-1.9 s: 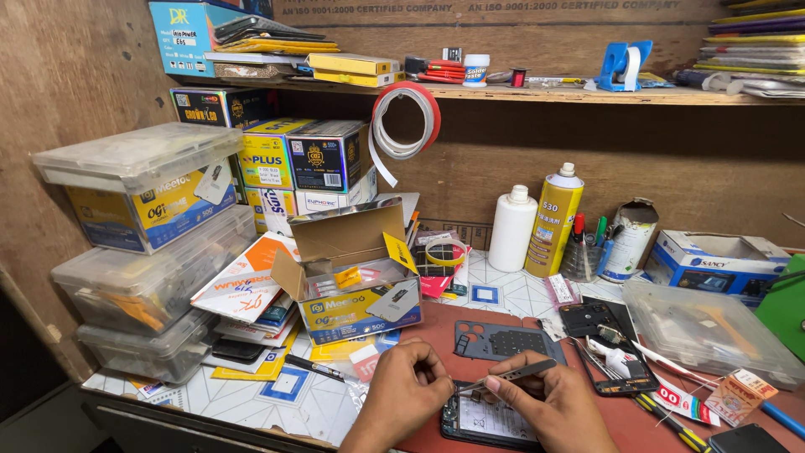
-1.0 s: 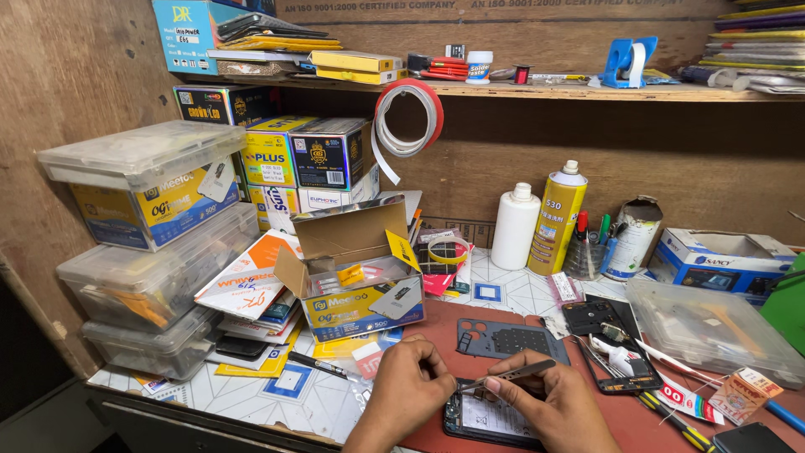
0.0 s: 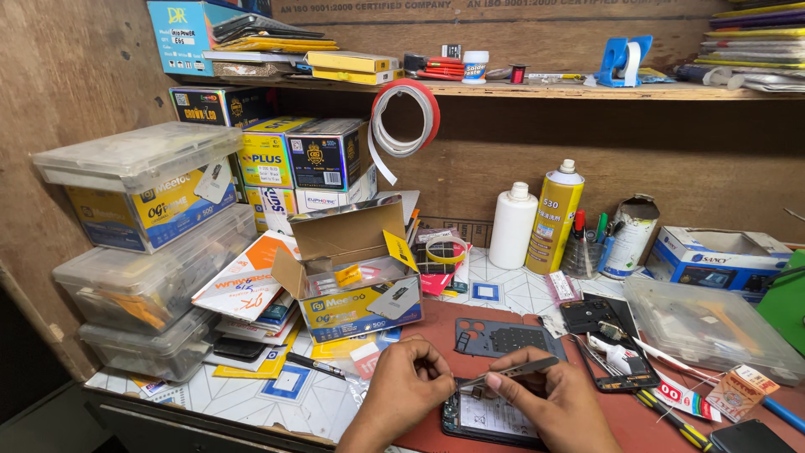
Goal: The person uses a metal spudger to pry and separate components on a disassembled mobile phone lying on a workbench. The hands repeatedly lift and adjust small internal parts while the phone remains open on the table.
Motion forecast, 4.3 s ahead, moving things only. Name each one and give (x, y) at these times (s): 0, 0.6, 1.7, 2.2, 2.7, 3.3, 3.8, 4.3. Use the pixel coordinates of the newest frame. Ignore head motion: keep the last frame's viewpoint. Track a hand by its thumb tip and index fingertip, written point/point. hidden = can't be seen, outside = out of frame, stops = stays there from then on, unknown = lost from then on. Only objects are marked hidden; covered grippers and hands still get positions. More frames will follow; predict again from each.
metal tweezers: (509, 372) (517, 363) (515, 363) (326, 307) (335, 303) (512, 357) (512, 360) (509, 364)
left hand: (450, 382)/(444, 378) (453, 382)/(449, 378) (451, 377)/(446, 377) (271, 337)/(264, 335) (276, 341)/(265, 344) (442, 388)/(441, 385) stops
right hand: (495, 381)/(496, 373) (506, 368)/(504, 359) (501, 367)/(503, 360) (320, 313)/(320, 309) (325, 312)/(325, 310) (509, 359)/(501, 353) (506, 364)/(501, 356) (503, 371)/(500, 360)

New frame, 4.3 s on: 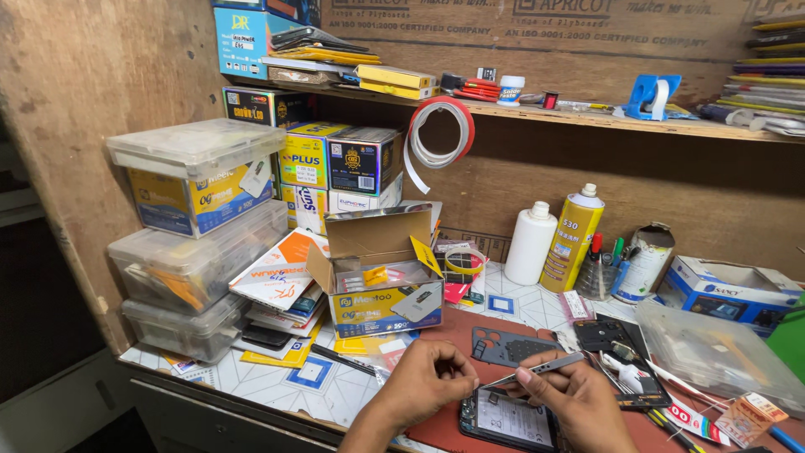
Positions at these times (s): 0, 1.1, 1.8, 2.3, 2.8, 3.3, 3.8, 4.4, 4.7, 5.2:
left hand: (475, 385)/(472, 384) (469, 383)/(464, 379) (468, 385)/(460, 382) (470, 388)/(467, 383) (470, 387)/(469, 381) (470, 386)/(470, 382) (468, 386)/(465, 381) (467, 384)/(456, 382) stops
right hand: (527, 377)/(525, 367) (520, 384)/(522, 373) (517, 390)/(519, 377) (527, 382)/(528, 373) (528, 376)/(525, 367) (529, 379)/(527, 370) (529, 377)/(526, 367) (527, 378)/(525, 369) stops

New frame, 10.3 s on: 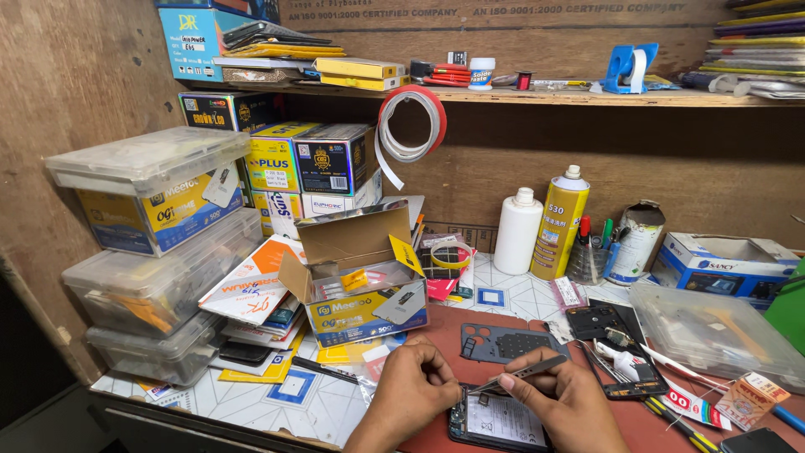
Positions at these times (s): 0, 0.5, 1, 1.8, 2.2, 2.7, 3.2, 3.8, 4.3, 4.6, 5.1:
right hand: (509, 383)/(512, 372) (505, 387)/(507, 377) (502, 388)/(504, 381) (502, 387)/(504, 381) (502, 388)/(504, 380) (501, 386)/(503, 379) (501, 384)/(502, 380) (500, 386)/(504, 380) stops

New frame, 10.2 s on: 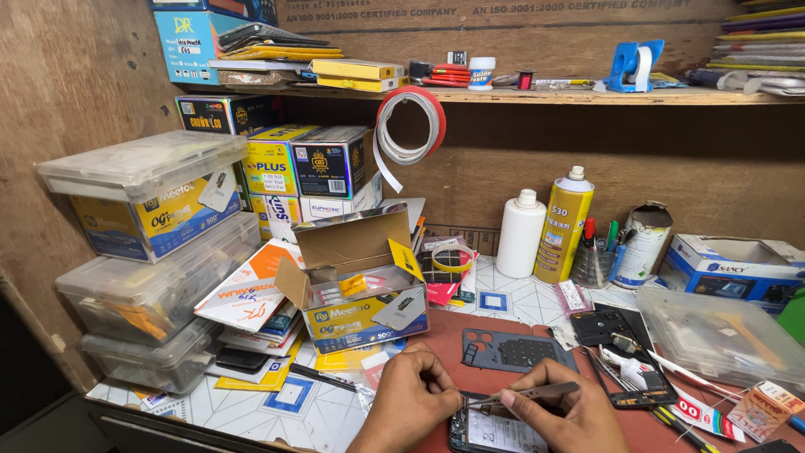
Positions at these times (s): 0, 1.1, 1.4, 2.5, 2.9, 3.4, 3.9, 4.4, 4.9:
metal tweezers: (526, 395) (518, 392) (519, 390) (527, 393) (529, 389) (534, 387) (514, 387) (502, 410) (517, 380)
left hand: (454, 397)/(443, 397) (457, 394)/(446, 392) (457, 395)/(447, 391) (461, 404)/(452, 401) (460, 402)/(452, 396) (449, 380)/(447, 378) (441, 377)/(448, 360) (444, 390)/(452, 368) (443, 373)/(448, 361)
right hand: (509, 398)/(518, 393) (508, 397)/(513, 383) (507, 393)/(514, 382) (518, 399)/(523, 390) (514, 395)/(521, 387) (519, 393)/(523, 382) (527, 394)/(516, 379) (523, 414)/(507, 394) (532, 385)/(522, 378)

